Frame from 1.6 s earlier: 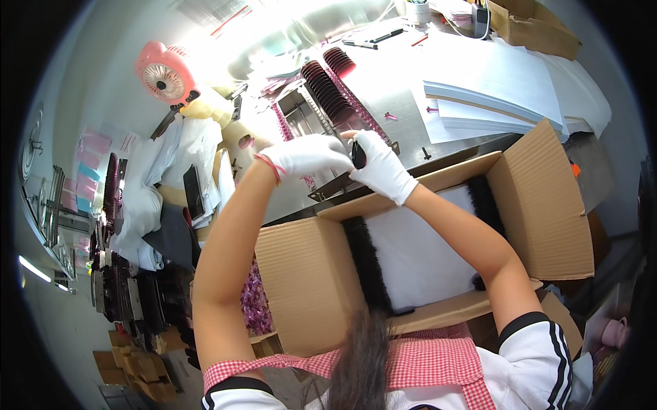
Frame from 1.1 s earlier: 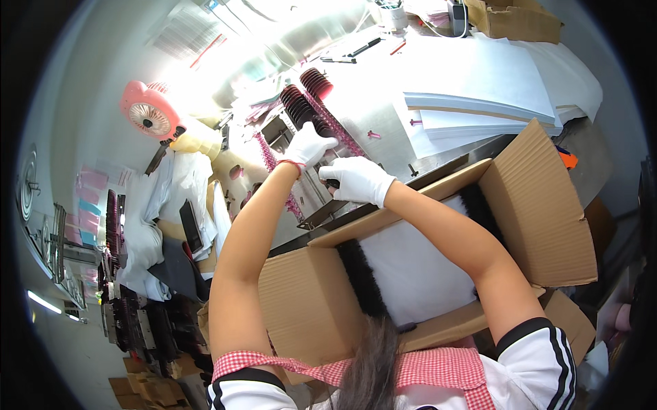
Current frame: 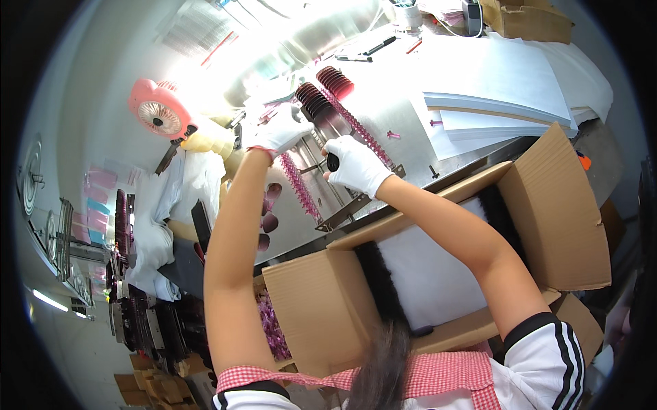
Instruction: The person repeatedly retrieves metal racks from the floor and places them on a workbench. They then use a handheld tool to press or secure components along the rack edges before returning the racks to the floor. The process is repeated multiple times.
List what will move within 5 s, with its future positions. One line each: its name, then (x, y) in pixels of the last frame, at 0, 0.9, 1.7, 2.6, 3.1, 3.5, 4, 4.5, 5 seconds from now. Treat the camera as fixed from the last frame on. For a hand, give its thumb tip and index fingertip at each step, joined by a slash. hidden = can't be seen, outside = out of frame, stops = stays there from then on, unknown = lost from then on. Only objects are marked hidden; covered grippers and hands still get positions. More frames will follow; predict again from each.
metal lens rack with pink clips: (326, 169) (326, 169) (326, 169) (326, 169) (326, 169) (326, 169) (326, 169) (327, 154) (327, 156)
stack of dark tinted lenses: (333, 162) (336, 147) (332, 171) (362, 207) (435, 319) (412, 322) (415, 323) stops
stack of red-tinted lenses: (335, 82) (335, 82) (335, 82) hidden hidden hidden hidden (348, 85) (333, 84)
left hand: (311, 130)/(304, 126) (330, 145)/(323, 145) (328, 105)/(319, 84) (362, 184)/(373, 179) (439, 328)/(435, 315) (435, 322)/(427, 315) (442, 311)/(435, 291) (400, 178)/(386, 180) (400, 188)/(384, 195)
right hand: (328, 175)/(328, 156) (323, 168)/(327, 129) (336, 179)/(329, 167) (352, 217)/(352, 166) (430, 243)/(420, 204) (418, 211)/(407, 188) (419, 118)/(420, 93) (353, 100)/(355, 79) (345, 106)/(328, 98)

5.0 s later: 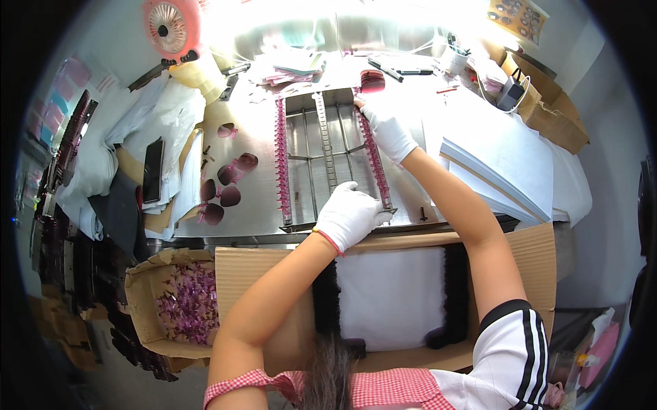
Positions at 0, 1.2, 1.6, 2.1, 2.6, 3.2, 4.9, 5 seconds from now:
stack of red-tinted lenses: (371, 86) (371, 87) (369, 82) (368, 148) (238, 198) (179, 252) (433, 324) (434, 328)
left hand: (386, 216)/(367, 217) (332, 174)/(319, 151) (333, 171)/(320, 151) (357, 145)/(338, 136) (245, 192)/(250, 191) (186, 245)/(191, 251) (421, 337)/(428, 324) (420, 337)/(427, 325)
right hand: (365, 112)/(354, 96) (365, 97)/(361, 78) (375, 86)/(356, 74) (369, 162)/(358, 143) (256, 205)/(243, 194) (201, 248)/(192, 242) (433, 309)/(432, 295) (419, 289)/(416, 275)

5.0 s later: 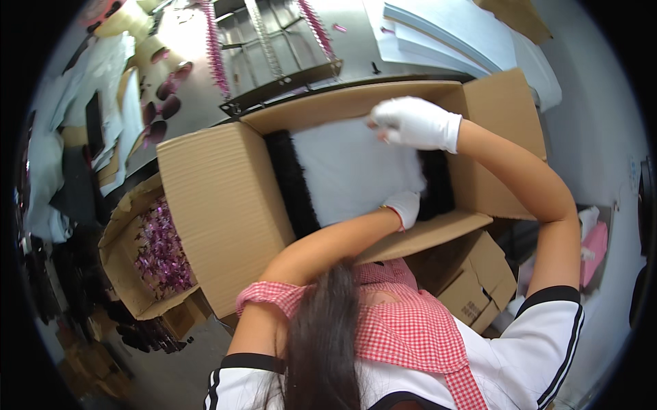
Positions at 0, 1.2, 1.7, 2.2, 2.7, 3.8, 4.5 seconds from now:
metal lens rack with pink clips: (269, 49) (115, 77) (102, 228) (135, 252) (125, 218) (139, 101) hidden
thin metal rod: hidden (204, 84) (260, 49) hidden hidden hidden hidden
right hand: (390, 147)/(383, 135) (230, 18)/(250, 49) outside (183, 47)/(175, 47) (333, 6)/(324, 16) (537, 80)/(532, 88) unknown

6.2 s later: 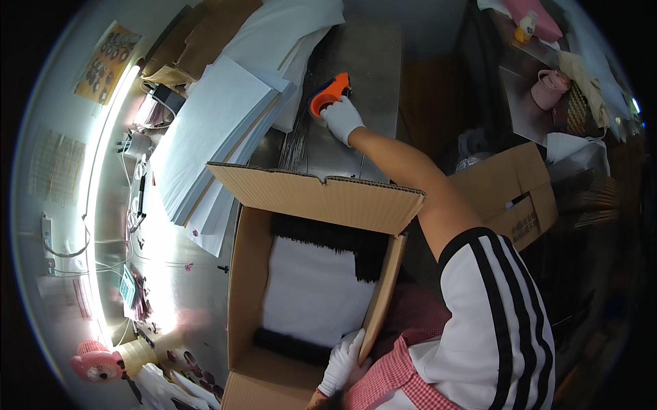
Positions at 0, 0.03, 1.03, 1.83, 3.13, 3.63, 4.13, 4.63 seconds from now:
metal rack loaded with tinted lenses: hidden hidden hidden hidden (543, 252) (532, 248) (551, 257) (554, 300)
orange tape dispenser: (330, 95) (330, 94) (390, 142) (358, 132) stops
left hand: (369, 359)/(360, 329) (369, 359)/(360, 330) (365, 352)/(351, 327) (351, 346)/(331, 321) (445, 344)/(446, 331) (455, 339)/(451, 334) (453, 345)/(451, 342) (511, 345)/(514, 330)
right hand: (334, 119)/(330, 116) (335, 117)/(332, 115) (398, 169)/(393, 167) (370, 172)/(364, 160) (523, 292)/(520, 293) (524, 275)/(522, 275) (541, 282)/(537, 284) (541, 333)/(540, 328)

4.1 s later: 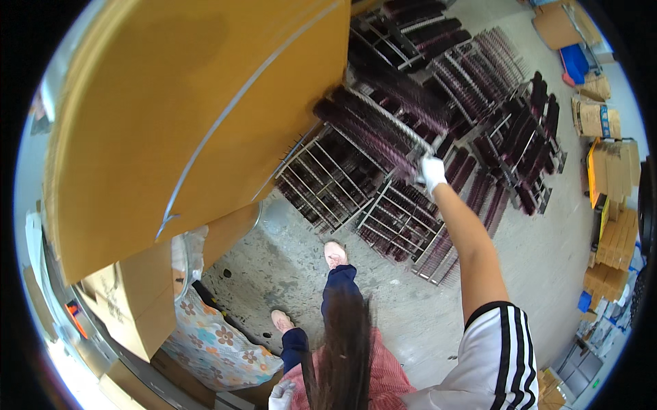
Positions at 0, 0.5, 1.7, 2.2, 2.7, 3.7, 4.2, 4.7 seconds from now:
metal rack loaded with tinted lenses: (388, 118) (362, 281) hidden outside outside outside stops
stack of dark purple lenses: hidden hidden hidden hidden hidden (125, 404) outside outside
left hand: (284, 380)/(291, 371) (308, 399)/(296, 378) unknown
right hand: (420, 157)/(418, 165) (439, 302)/(432, 291) unknown

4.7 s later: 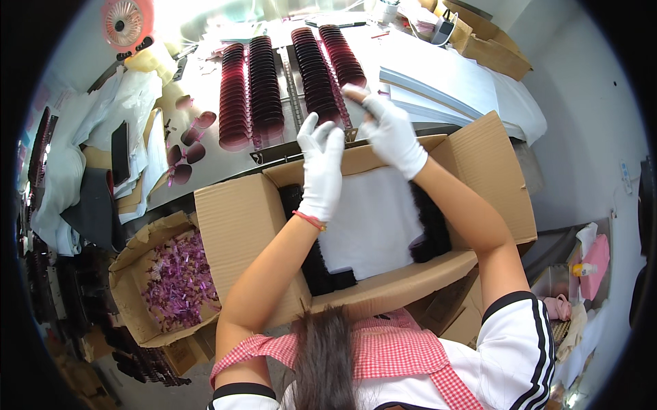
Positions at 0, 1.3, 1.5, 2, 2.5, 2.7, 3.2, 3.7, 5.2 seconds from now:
stack of dark purple lenses: (361, 105) (333, 144) (334, 155) (329, 136) (332, 146) (333, 141) (328, 137) (326, 135) (320, 155)
left hand: (323, 131)/(322, 119) (312, 112)/(331, 112) (328, 124)/(333, 127) (335, 141)/(340, 138) (322, 118)/(329, 116) (305, 113)/(321, 113) (336, 141)/(339, 137) (334, 142)/(340, 135) (324, 125)/(319, 129)
right hand: (365, 118)/(344, 90) (341, 123)/(329, 105) (347, 105)/(341, 89) (336, 76)/(333, 64) (339, 77)/(325, 57) (336, 141)/(317, 110) (327, 53)/(322, 42) (322, 53)/(311, 43) (332, 46)/(336, 34)

